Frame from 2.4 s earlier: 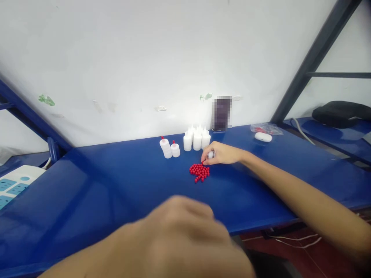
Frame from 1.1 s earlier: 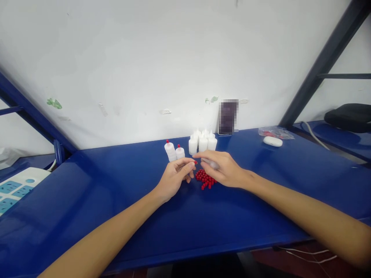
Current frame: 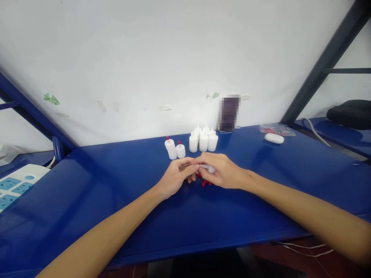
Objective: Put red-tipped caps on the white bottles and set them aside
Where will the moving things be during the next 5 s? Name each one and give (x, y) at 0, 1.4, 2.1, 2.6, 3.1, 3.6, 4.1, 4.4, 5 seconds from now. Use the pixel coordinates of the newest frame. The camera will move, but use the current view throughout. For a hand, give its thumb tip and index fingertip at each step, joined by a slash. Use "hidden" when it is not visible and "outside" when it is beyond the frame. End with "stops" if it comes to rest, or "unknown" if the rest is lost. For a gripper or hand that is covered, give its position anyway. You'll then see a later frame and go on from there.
white nozzle cap: (210, 168) (206, 168) (206, 171) (212, 160) (225, 147) (220, 155) (223, 152) (215, 153) (208, 172)
small red tip: hidden hidden (200, 162) (205, 160) (209, 158) (209, 158) (212, 156) (203, 152) (195, 170)
left hand: (200, 165)/(203, 168) (197, 167)/(201, 162) (197, 166)/(198, 165) (190, 159)/(190, 163) (187, 165)/(175, 173) (190, 162)/(179, 174) (192, 162)/(181, 174) (190, 159)/(182, 173) (194, 169)/(193, 183)
right hand: (200, 170)/(192, 167) (197, 157)/(187, 151) (200, 159)/(187, 153) (205, 160)/(196, 154) (220, 150)/(216, 150) (212, 160)/(206, 157) (216, 158)/(212, 158) (205, 155)/(202, 154) (196, 176)/(193, 171)

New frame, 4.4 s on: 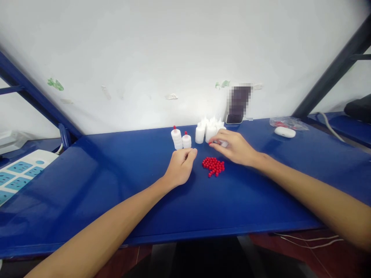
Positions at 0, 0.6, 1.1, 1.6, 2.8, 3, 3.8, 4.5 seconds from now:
white nozzle cap: (223, 144) (217, 162) (218, 165) (221, 170) (190, 130) (186, 132) (186, 137) (186, 137)
white nozzle cap: hidden hidden hidden hidden hidden hidden (202, 144) (202, 152)
small red tip: (210, 142) (203, 159) hidden hidden (193, 124) (189, 125) (185, 129) (185, 129)
left hand: (197, 149)/(188, 163) (202, 158)/(200, 172) (205, 160)/(206, 173) (213, 165)/(203, 180) (199, 154)/(206, 152) (209, 166)/(211, 162) (192, 140)/(191, 149) (194, 141)/(193, 154)
right hand: (212, 146)/(209, 145) (203, 166)/(200, 160) (207, 165)/(199, 158) (214, 169)/(207, 166) (190, 133)/(189, 128) (187, 136)/(183, 127) (196, 149)/(196, 141) (202, 152)/(198, 145)

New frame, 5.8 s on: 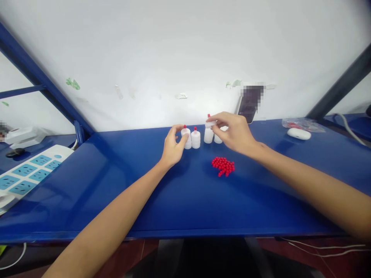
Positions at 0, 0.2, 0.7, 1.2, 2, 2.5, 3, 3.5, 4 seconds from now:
white nozzle cap: (210, 124) (202, 120) (194, 129) stops
white nozzle cap: hidden hidden hidden hidden (230, 133) (229, 136) (231, 138) (232, 140) (231, 144)
small red tip: (209, 116) (201, 111) (198, 118) (196, 124) stops
left hand: (188, 134)/(185, 128) (189, 134)/(188, 129) (189, 133)/(187, 128) (189, 133)/(186, 128) (221, 173)/(214, 175) (226, 174)/(216, 171) (227, 175)/(215, 173) (230, 177)/(216, 178) (225, 162)/(217, 166)
right hand: (211, 126)/(204, 122) (203, 125)/(196, 121) (197, 133)/(187, 123) (211, 125)/(206, 118) (232, 131)/(232, 133) (229, 134)/(229, 138) (232, 136)/(234, 141) (223, 141)/(223, 139) (224, 147)/(222, 148)

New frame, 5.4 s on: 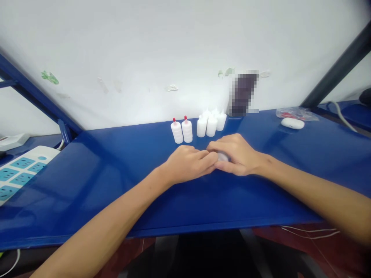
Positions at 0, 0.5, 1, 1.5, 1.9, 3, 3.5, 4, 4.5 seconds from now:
white nozzle cap: (221, 158) (178, 151) stops
white nozzle cap: hidden (232, 137) (222, 142) (211, 148) (201, 154) (176, 146) stops
left hand: (216, 164)/(205, 162) (186, 147)/(171, 151) (220, 171)/(215, 167) (220, 172)/(211, 174) (196, 151)/(187, 156) (211, 167)/(213, 162) (213, 170)/(214, 167) (214, 162)/(213, 159) (215, 162)/(216, 160)
right hand: (211, 160)/(217, 160) (219, 140)/(225, 145) (206, 174)/(221, 170) (214, 172)/(219, 175) (215, 148)/(215, 152) (215, 136)/(220, 146) (214, 137)/(217, 147) (210, 166)/(210, 154) (213, 166)/(207, 158)

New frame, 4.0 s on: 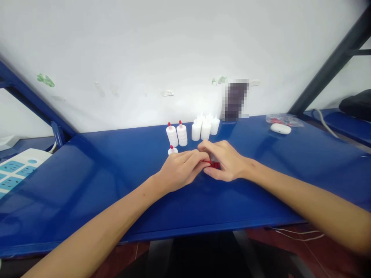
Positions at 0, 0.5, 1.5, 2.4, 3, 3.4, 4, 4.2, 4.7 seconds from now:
white nozzle cap: hidden hidden (215, 159) (171, 147) (169, 146) (166, 144) stops
white nozzle cap: hidden hidden hidden (205, 124) (211, 129) (214, 133) (217, 134) (217, 131) (221, 132)
stack of white nozzle caps: hidden hidden hidden (203, 133) (209, 138) (212, 143) (219, 143) (218, 137) (223, 141)
small red tip: hidden hidden (208, 164) (170, 141) (168, 140) stops
left hand: (207, 165)/(206, 163) (208, 165)/(209, 164) (206, 165)/(207, 162) (171, 145)/(169, 147) (171, 144)/(158, 149) (168, 142)/(156, 149) (204, 177)/(211, 176) (207, 178)/(216, 172) (206, 177)/(207, 177)
right hand: (204, 170)/(203, 158) (206, 170)/(200, 161) (212, 163)/(200, 145) (206, 117)/(204, 107) (208, 124)/(208, 120) (209, 129)/(207, 133) (206, 131)/(213, 141) (205, 130)/(211, 139) (213, 127)/(217, 138)

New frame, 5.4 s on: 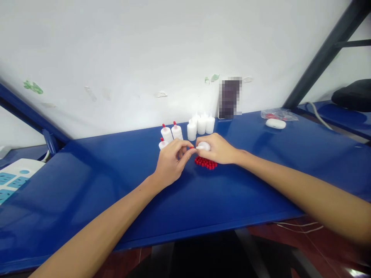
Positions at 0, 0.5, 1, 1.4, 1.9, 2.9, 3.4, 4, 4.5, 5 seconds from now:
white nozzle cap: (203, 147) (204, 149) (203, 147) (159, 137) (162, 140) stops
stack of white nozzle caps: (207, 148) (208, 149) (207, 148) (211, 140) (213, 141) (212, 142) (215, 138) stops
small red tip: (193, 148) (197, 151) (173, 141) (155, 133) (159, 136) stops
left hand: (195, 151)/(193, 151) (197, 155)/(201, 152) (197, 153)/(201, 150) (162, 132)/(157, 138) (164, 135)/(159, 139) (200, 167)/(196, 156) (222, 169)/(218, 156) (218, 167)/(216, 163) (216, 169)/(215, 166) (221, 169)/(218, 168)
right hand: (196, 151)/(199, 152) (195, 156)/(203, 156) (194, 151)/(201, 155) (206, 126)/(204, 141) (210, 125)/(208, 141) (205, 134)/(204, 139) (210, 127)/(208, 136) (208, 128)/(206, 137) stops

